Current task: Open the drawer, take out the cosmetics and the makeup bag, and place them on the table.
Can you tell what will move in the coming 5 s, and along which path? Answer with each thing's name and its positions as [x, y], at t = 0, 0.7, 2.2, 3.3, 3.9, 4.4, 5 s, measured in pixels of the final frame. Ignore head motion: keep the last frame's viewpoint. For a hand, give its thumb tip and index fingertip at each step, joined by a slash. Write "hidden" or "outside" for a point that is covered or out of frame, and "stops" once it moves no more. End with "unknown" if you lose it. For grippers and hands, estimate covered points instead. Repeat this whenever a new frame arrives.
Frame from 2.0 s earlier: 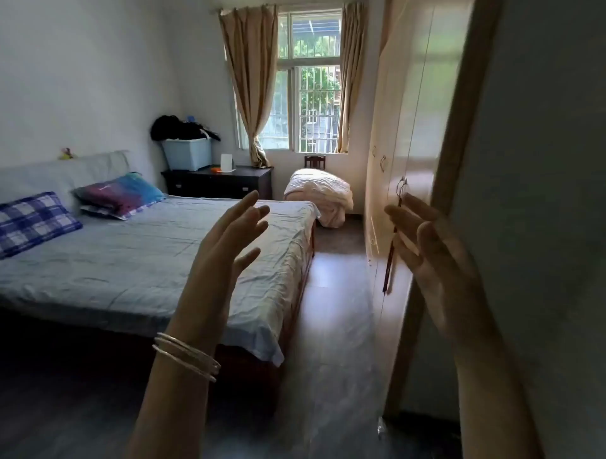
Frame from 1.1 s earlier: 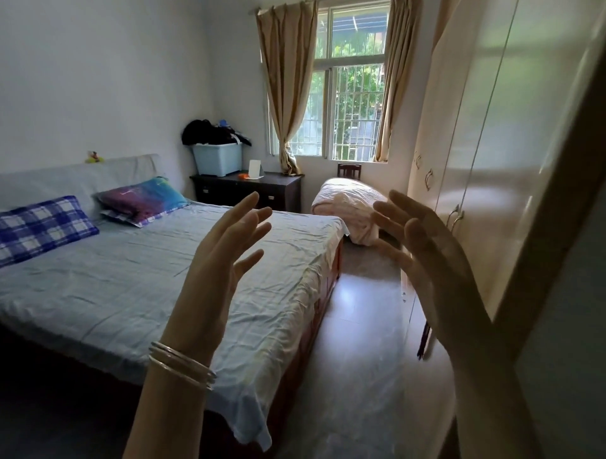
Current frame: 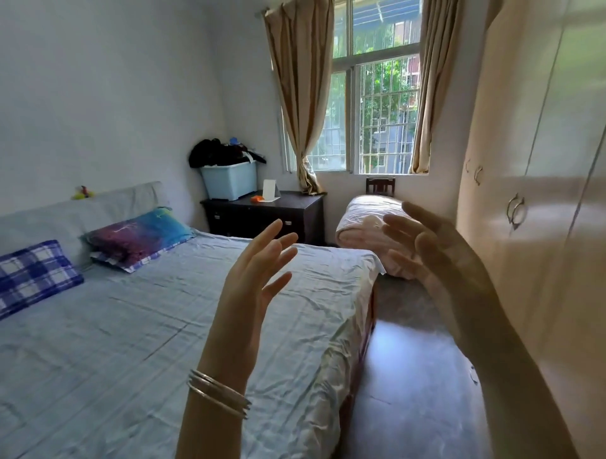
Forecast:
left hand: [281, 247]/[287, 216] [320, 183]/[321, 173] [388, 175]/[390, 171] [379, 168]/[375, 169] [355, 168]/[352, 168] [340, 170]/[336, 171] [326, 169]/[322, 170]
right hand: [424, 245]/[397, 206] [372, 175]/[371, 168] [410, 173]/[407, 170] [399, 164]/[396, 163] [371, 164]/[368, 163] [351, 166]/[346, 166] [331, 167]/[326, 167]

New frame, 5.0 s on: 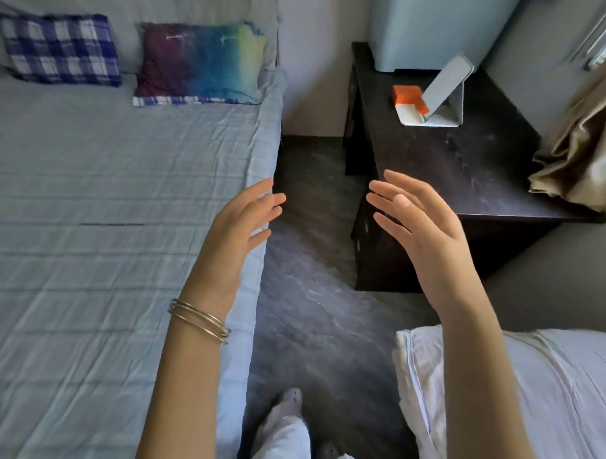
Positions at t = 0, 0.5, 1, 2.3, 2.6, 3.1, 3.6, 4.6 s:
left hand: [270, 197]/[280, 179] [249, 70]/[259, 63] [261, 29]/[264, 27] outside outside outside outside [327, 26]/[333, 28]
right hand: [394, 201]/[378, 176] [317, 76]/[312, 66] [308, 40]/[303, 35] outside outside outside outside [329, 27]/[334, 27]

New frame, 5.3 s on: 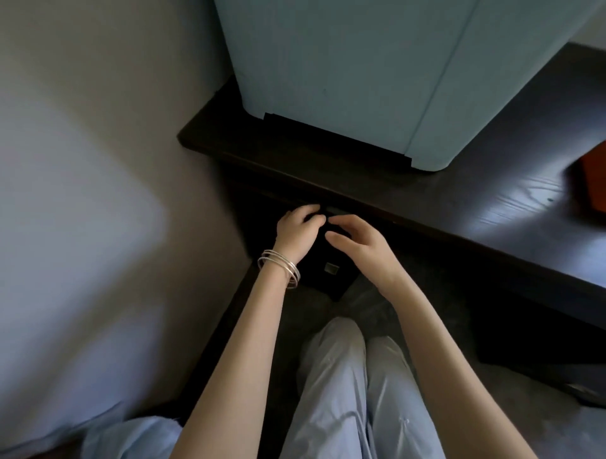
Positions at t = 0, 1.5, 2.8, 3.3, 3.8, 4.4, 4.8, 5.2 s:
dark wooden drawer: [303, 210] [272, 273] [270, 277] stops
clear powder jar with metallic lid: hidden [282, 266] [277, 279] [378, 243] [498, 207] [491, 163] stops
left hand: [323, 211]/[322, 201] [280, 301]/[276, 294] [274, 271]/[265, 258] [368, 247]/[361, 224] [489, 206]/[483, 187] [442, 203]/[464, 196] [266, 288]/[256, 280] [266, 294]/[245, 275]
right hand: [325, 230]/[326, 215] [287, 316]/[291, 297] [277, 272]/[282, 268] [391, 251]/[399, 233] [513, 213]/[516, 202] [509, 213]/[508, 197] [277, 303]/[275, 297] [264, 302]/[265, 304]

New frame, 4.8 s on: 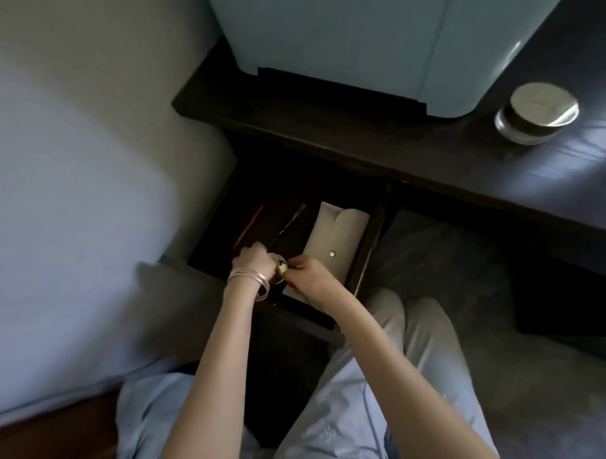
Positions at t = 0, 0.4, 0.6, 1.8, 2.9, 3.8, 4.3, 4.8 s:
round gold compact: [276, 268] [274, 264] [278, 264] [552, 132] [550, 127] [550, 127] [550, 127] hidden
white makeup bag: [329, 251] [329, 251] [329, 251] [329, 251] [322, 257] [309, 244] [399, 243] [558, 151]
left hand: [272, 258]/[264, 250] [275, 263]/[255, 245] [272, 262]/[249, 244] [560, 147]/[545, 131] [279, 243]/[278, 239] [309, 246]/[303, 239] [403, 255]/[395, 242] [578, 158]/[533, 155]
right hand: [280, 272]/[281, 266] [273, 271]/[275, 273] [272, 265]/[275, 274] [561, 142]/[605, 115] [297, 246]/[305, 233] [314, 241]/[329, 234] [422, 252]/[441, 230] [597, 164]/outside

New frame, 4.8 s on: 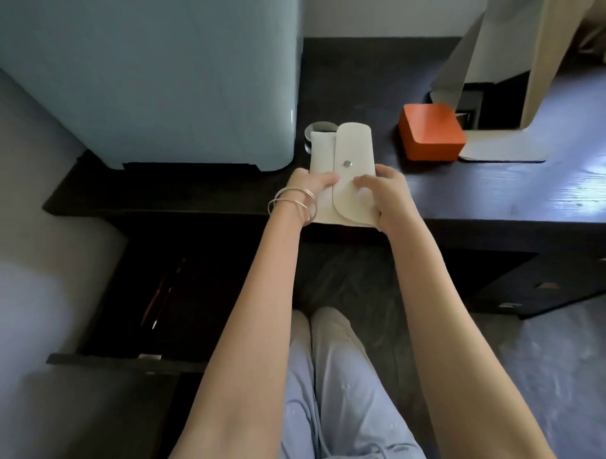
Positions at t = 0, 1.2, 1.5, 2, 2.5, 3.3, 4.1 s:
white makeup bag: [342, 175] [350, 135] stops
black makeup pencil: [168, 293] [168, 293] [167, 285] [182, 294] [191, 288] [378, 117] [373, 97]
left hand: [341, 178]/[327, 181] [175, 290]/[177, 281] [167, 302]/[163, 297] [181, 296]/[180, 303] [205, 287]/[206, 286] [381, 127]/[379, 127] [237, 203]/[241, 207]
right hand: [354, 178]/[363, 166] [176, 296]/[192, 285] [178, 302]/[190, 300] [182, 292]/[184, 294] [201, 283]/[197, 276] [382, 120]/[373, 114] [250, 171]/[241, 168]

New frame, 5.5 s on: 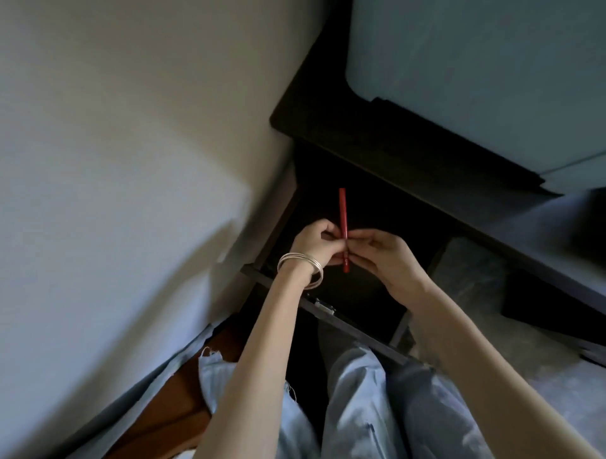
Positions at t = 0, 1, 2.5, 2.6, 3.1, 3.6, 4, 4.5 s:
dark wooden drawer: [350, 270] [350, 270] [364, 286] [340, 280] [340, 270] [367, 229] [394, 205] [451, 222]
red makeup pencil: [344, 230] outside outside stops
left hand: [348, 244]/[345, 239] outside [382, 349]/[378, 330] [339, 359]/[348, 354] [334, 339]/[330, 329] [370, 274]/[361, 256] [409, 218]/[402, 204] [494, 222]/[492, 205]
right hand: [351, 244]/[346, 237] outside [393, 353]/[387, 338] [348, 356]/[343, 337] [325, 347]/[328, 338] [369, 288]/[368, 281] [402, 230]/[397, 216] [511, 225]/[495, 201]

